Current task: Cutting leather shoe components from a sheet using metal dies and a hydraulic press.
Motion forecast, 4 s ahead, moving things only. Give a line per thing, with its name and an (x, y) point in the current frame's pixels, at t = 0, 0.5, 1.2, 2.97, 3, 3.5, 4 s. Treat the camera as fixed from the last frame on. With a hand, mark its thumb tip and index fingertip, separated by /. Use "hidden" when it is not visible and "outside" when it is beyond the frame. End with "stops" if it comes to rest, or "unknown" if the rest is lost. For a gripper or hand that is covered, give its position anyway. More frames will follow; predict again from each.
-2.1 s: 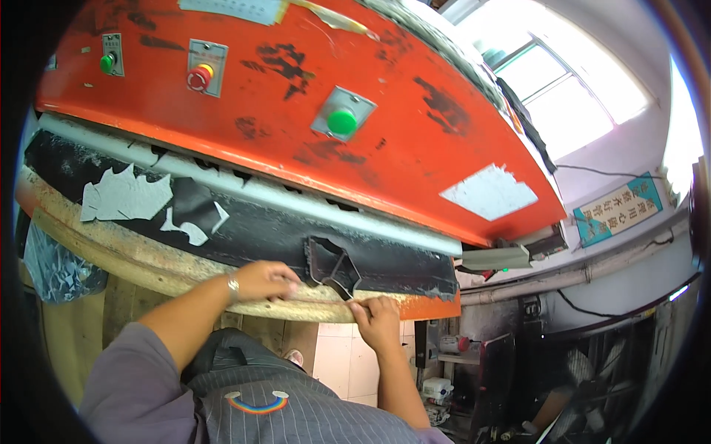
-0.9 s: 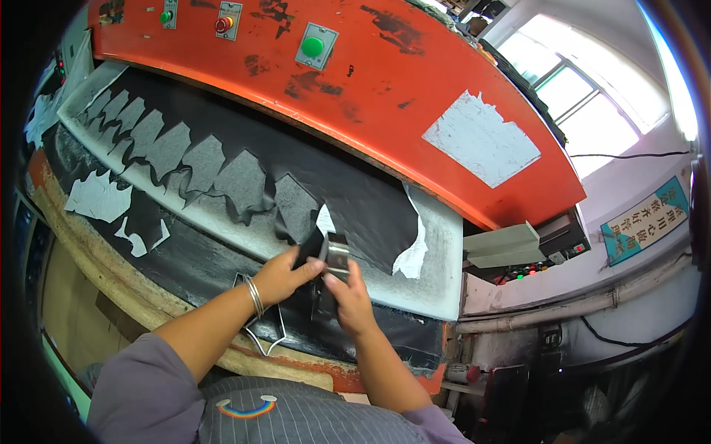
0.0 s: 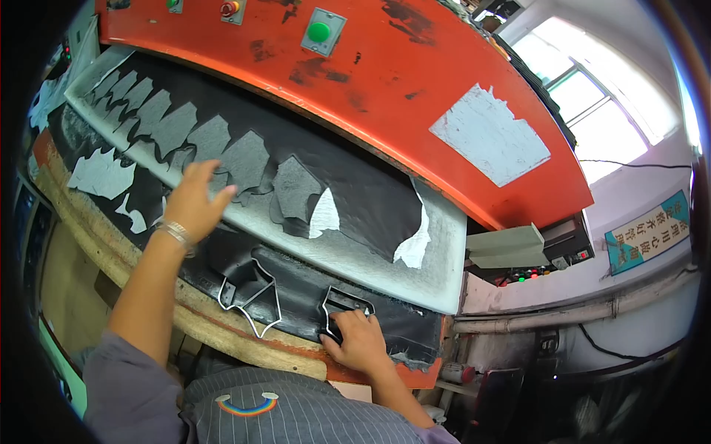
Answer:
small metal die with flat crossbars: (347, 310) (360, 312) (397, 212) (394, 209) (395, 210) (393, 205) hidden
left hand: (237, 196)/(222, 166) (366, 238)/(373, 216) (359, 228)/(364, 192) (356, 227)/(367, 192) (356, 227)/(367, 192) (276, 155)/(282, 134) (145, 19)/(136, 13)
right hand: (325, 337)/(334, 318) (355, 338)/(361, 315) (411, 233)/(430, 198) (403, 230)/(417, 216) (403, 230)/(417, 217) (428, 219)/(442, 210) (283, 25)/(309, 25)

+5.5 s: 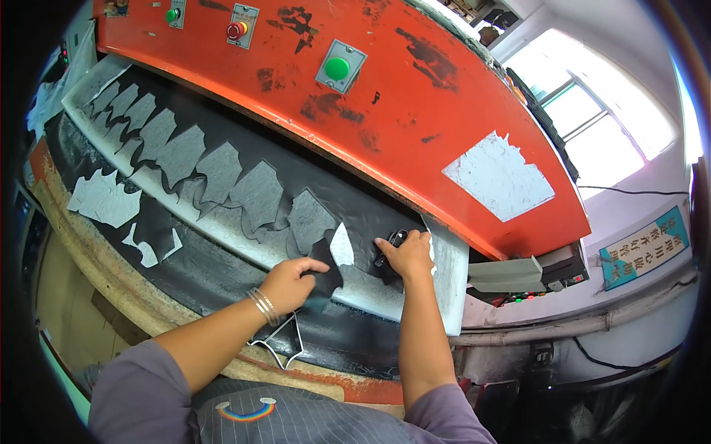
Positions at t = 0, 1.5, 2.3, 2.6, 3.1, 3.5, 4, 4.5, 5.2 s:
small metal die with flat crossbars: (393, 250) (578, 184) hidden hidden hidden hidden hidden hidden hidden
black cut leather piece: (271, 278) (271, 278) (151, 331) (171, 358) (166, 429) outside hidden hidden hidden
small black cut leather piece: (325, 266) (191, 360) (113, 297) (134, 346) (152, 439) outside hidden hidden hidden
pile of white-backed leather pieces: (104, 199) (104, 199) (104, 199) (104, 199) (104, 199) (104, 199) (104, 199) (104, 199) (56, 179)
leather stack with black top piece: (153, 236) (153, 236) (153, 236) (153, 236) (153, 236) (144, 244) (132, 253) (122, 262) (55, 185)
left hand: (311, 280)/(323, 265) (159, 311)/(180, 327) (115, 283)/(123, 260) (133, 332)/(137, 305) (129, 415)/(144, 408) outside outside (50, 290)/(53, 285) (63, 193)/(61, 170)
right hand: (380, 244)/(411, 237) (558, 193)/(581, 162) (423, 105)/(426, 83) (151, 321)/(157, 298) (146, 426)/(136, 411) (151, 282)/(165, 267) (143, 268)/(161, 254) (106, 256)/(129, 235) (148, 181)/(167, 164)

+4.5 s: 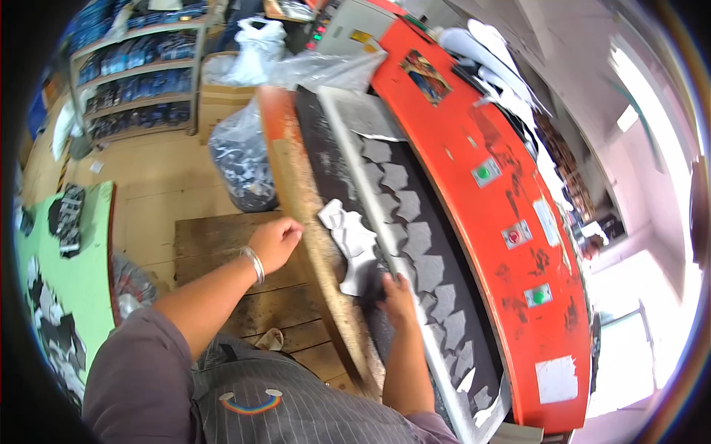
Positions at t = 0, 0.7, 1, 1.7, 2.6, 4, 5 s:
large metal die with thin brace: (414, 401) (414, 401) (414, 401) (414, 401) (414, 401) (376, 353) (383, 347)
large black leather sheet: (442, 255) (442, 255) (443, 211) (445, 232) (429, 252) (401, 263) (401, 263)
pile of white-backed leather pieces: (350, 239) (323, 152) (307, 139) stops
leather stack with black top piece: (375, 283) (298, 149) (306, 118) stops
left hand: (303, 235)/(304, 232) (344, 170)/(346, 147) (414, 161)/(409, 160) (416, 166)/(407, 164) (413, 167)/(406, 155) (379, 213)/(383, 194) (361, 113)/(367, 111)
right hand: (390, 279)/(401, 277) (443, 264)/(456, 266) (449, 293)/(461, 310) (455, 283)/(453, 292) (429, 341)/(443, 345) (385, 347)/(388, 328) (373, 292)/(408, 309)

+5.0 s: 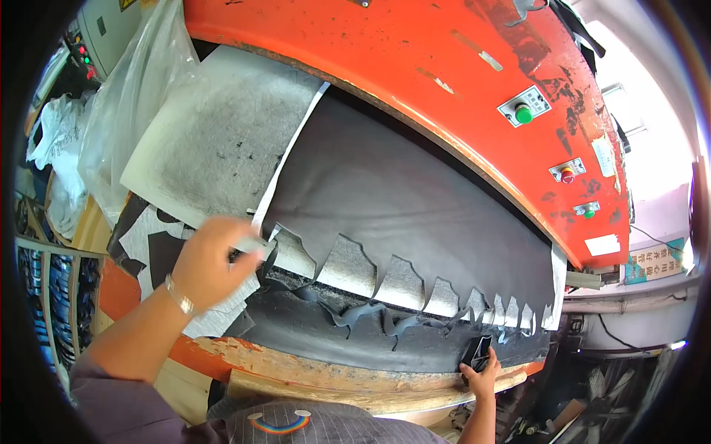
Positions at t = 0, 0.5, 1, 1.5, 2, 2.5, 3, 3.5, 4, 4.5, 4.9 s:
large metal die with thin brace: (478, 354) (469, 353) (294, 222) (249, 203) (284, 201) (256, 224) (255, 222) (253, 213) (253, 215) (274, 247) (356, 245)
large black leather sheet: (400, 211) (390, 203) (355, 219) stops
left hand: (251, 259)/(246, 229) (247, 258)/(242, 226) (262, 238)/(271, 212) (254, 240)/(255, 224) (255, 244)/(249, 221) (258, 246)/(256, 223) (251, 245)/(246, 218) (253, 242)/(249, 199) (253, 243)/(248, 202) (258, 250)/(252, 210) (296, 225)/(281, 187)
right hand: (461, 367)/(491, 348) (460, 367)/(478, 352) (324, 267)/(359, 222) (295, 185)/(295, 153) (347, 203)/(354, 207) (306, 256)/(353, 232) (310, 269)/(352, 240) (310, 266)/(347, 241) (308, 267)/(342, 240) (310, 269)/(345, 243) (409, 280)/(450, 249)

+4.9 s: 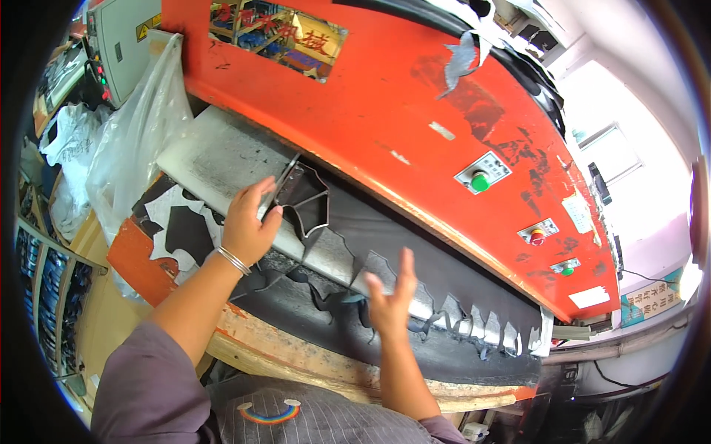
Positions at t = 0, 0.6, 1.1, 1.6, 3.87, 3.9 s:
large metal die with thin brace: (302, 198) (302, 198) (302, 198) (302, 198) (346, 264) (348, 256)
left hand: (280, 213)/(273, 183) (492, 196)/(474, 198) (320, 299)/(313, 299) (307, 323)/(292, 325) (265, 220)/(256, 225) (264, 222)/(254, 231)
right hand: (371, 278)/(408, 253) (585, 254)/(587, 266) (515, 251)/(522, 237) (325, 205)/(346, 178) (345, 300)/(364, 279) (343, 284)/(363, 264)

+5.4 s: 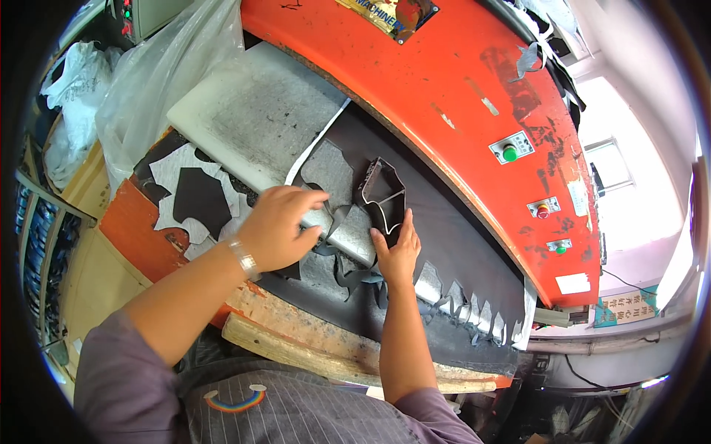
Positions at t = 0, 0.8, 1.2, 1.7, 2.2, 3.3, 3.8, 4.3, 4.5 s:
large metal die with thin brace: (382, 198) (386, 194) (387, 192) (391, 193) (388, 191) hidden hidden (404, 168) (395, 187)
black cut leather piece: (283, 262) (264, 215) stops
left hand: (315, 233)/(324, 198) (346, 212)/(357, 175) (345, 210)/(358, 173) (350, 211)/(363, 171) (350, 212)/(361, 173) (510, 223)/(490, 223) (396, 298)/(384, 299) (396, 252)/(388, 252) (389, 169)/(375, 163)
right hand: (373, 234)/(411, 214) (377, 234)/(409, 220) (376, 233)/(413, 218) (379, 231)/(414, 219) (380, 230)/(412, 217) (574, 267)/(575, 270) (476, 242)/(489, 223) (401, 195)/(425, 168) (384, 218)/(400, 198)

